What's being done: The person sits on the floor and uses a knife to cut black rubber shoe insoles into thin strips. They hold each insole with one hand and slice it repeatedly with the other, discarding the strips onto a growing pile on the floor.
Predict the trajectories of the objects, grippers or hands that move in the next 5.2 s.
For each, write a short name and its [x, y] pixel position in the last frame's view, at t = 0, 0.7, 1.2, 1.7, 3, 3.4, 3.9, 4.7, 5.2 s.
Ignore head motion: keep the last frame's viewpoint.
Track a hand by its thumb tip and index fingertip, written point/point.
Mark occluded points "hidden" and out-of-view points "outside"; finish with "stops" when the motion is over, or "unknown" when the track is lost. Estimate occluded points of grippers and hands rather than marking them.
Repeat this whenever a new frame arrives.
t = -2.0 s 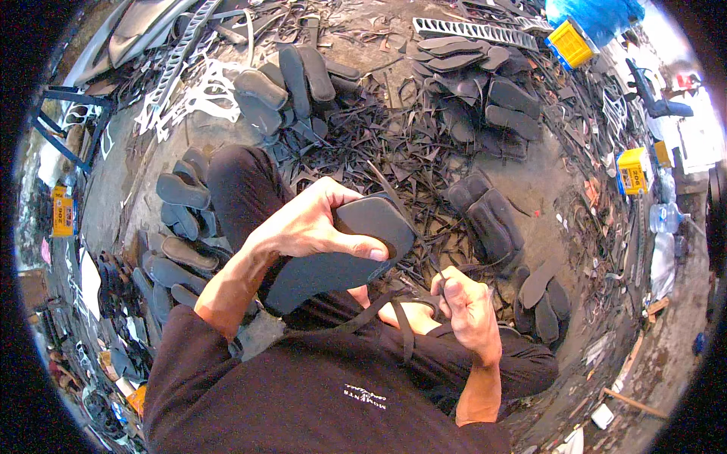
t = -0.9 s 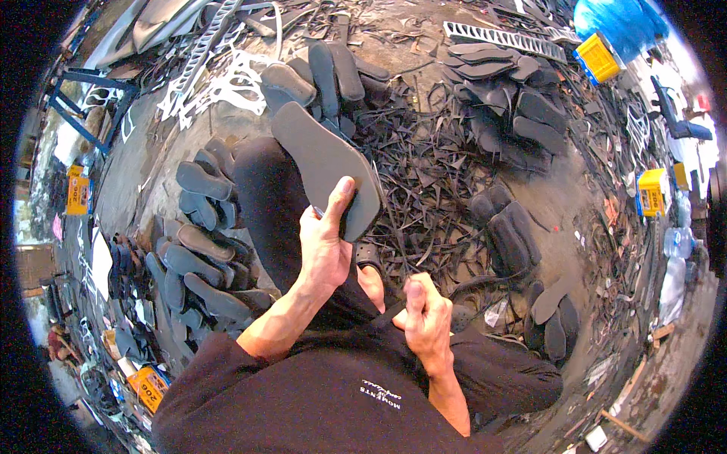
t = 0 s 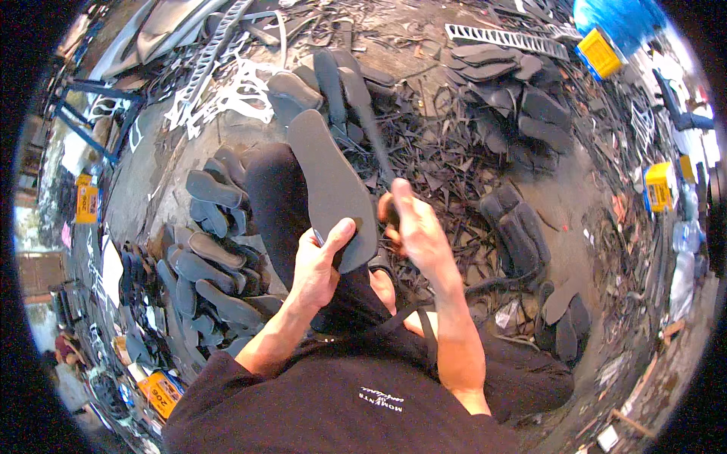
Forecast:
long knife with dark handle: [373, 138] [504, 180] [513, 204] [587, 156] hidden [489, 154] [482, 178] [473, 250] [518, 211]
black rubber insole: [333, 187] [259, 125] [205, 205] hidden hidden hidden hidden hidden hidden
black rubber insole: [505, 235] [505, 235] [505, 235] [425, 150] [440, 196] [448, 239] [405, 253] [392, 248] [394, 112]
black rubber insole with pale scuffs: [526, 226] [526, 226] [526, 226] [460, 182] [501, 195] [517, 252] [551, 284] stops
left hand: [351, 225]/[355, 219] [269, 182]/[270, 171] [213, 199]/[215, 199] [444, 189]/[437, 176] [457, 218]/[455, 212] [454, 264]/[450, 256] [435, 226]/[433, 217] [448, 255]/[442, 242] [373, 144]/[370, 133]
right hand: [404, 184]/[383, 223] [469, 214]/[481, 213] [515, 236]/[527, 229] [537, 185]/[535, 186] [463, 227]/[459, 210] [494, 203]/[481, 204] [442, 248]/[449, 232] [488, 302]/[494, 297] [493, 273]/[489, 279]

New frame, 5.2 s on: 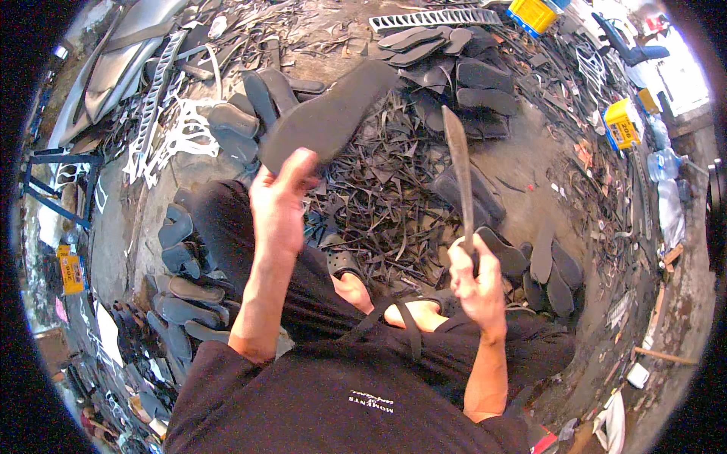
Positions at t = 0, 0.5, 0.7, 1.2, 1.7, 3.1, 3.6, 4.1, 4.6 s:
long knife with dark handle: [463, 184] [397, 226] [410, 231] [401, 209] [392, 173] [405, 262] [476, 165] [341, 244] [305, 227]
black rubber insole: [327, 118] [339, 153] [336, 155] [360, 171] [369, 184] [361, 301] [327, 182] [293, 192] [295, 212]
left hand: [301, 155]/[298, 145] [347, 165]/[350, 166] [347, 167]/[348, 170] [370, 193]/[369, 190] [374, 216]/[377, 209] [372, 247]/[385, 256] [269, 173]/[274, 172] [287, 200]/[303, 196] [296, 232]/[303, 233]
right hand: [451, 251]/[451, 257] [403, 275]/[414, 269] [409, 283]/[420, 274] [404, 262]/[412, 258] [403, 239]/[414, 226] [430, 308]/[433, 297] [491, 220]/[454, 247] [368, 289]/[374, 280] [347, 270]/[358, 280]

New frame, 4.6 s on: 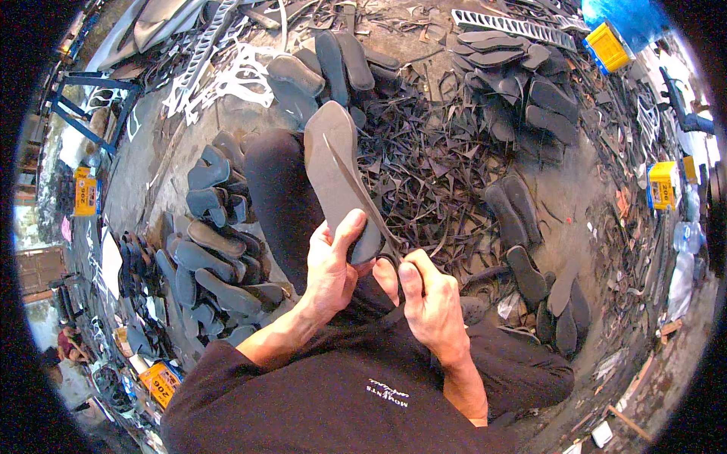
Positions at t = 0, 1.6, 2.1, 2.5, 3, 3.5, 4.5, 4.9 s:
long knife with dark handle: [366, 204] [527, 195] [467, 187] [462, 168] [468, 242] [473, 244] [458, 264] [512, 277]
black rubber insole with pale scuffs: [526, 274] [498, 248] [456, 186] [458, 160] [445, 179] [449, 208] [411, 284] [429, 294]
left hand: [356, 209]/[361, 211] [262, 166]/[257, 153] [448, 195]/[442, 186] [442, 175]/[431, 173] [441, 187]/[434, 157] [459, 218]/[447, 176] [444, 225]/[451, 231] [464, 260]/[464, 252]
right hand: [402, 261]/[405, 272] [510, 235]/[532, 227] [449, 216]/[476, 213] [454, 203]/[463, 198] [487, 293]/[465, 298] [479, 281]/[467, 288] [463, 310]/[462, 302] [536, 261]/[508, 290]

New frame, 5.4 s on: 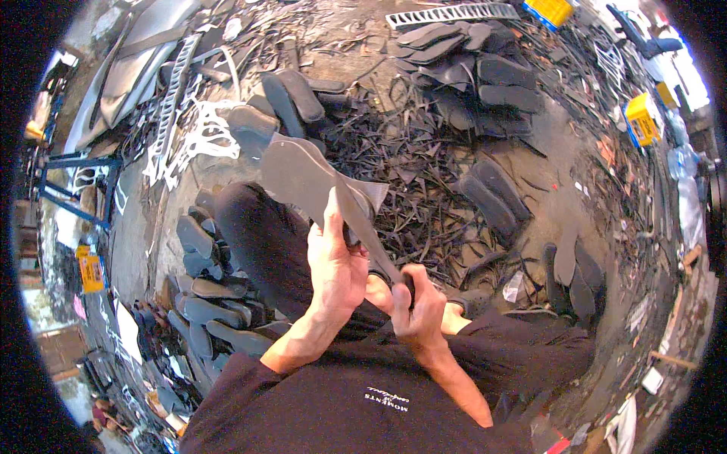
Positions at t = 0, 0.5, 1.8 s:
long knife with dark handle: [368, 236] [363, 235] [413, 194]
black rubber insole with pale scuffs: [318, 187] [319, 213] [379, 288]
left hand: [332, 207]/[338, 188] [336, 236]/[350, 234] [403, 251]/[403, 246]
right hand: [400, 281]/[406, 276] [394, 282]/[402, 287] [435, 248]/[424, 266]

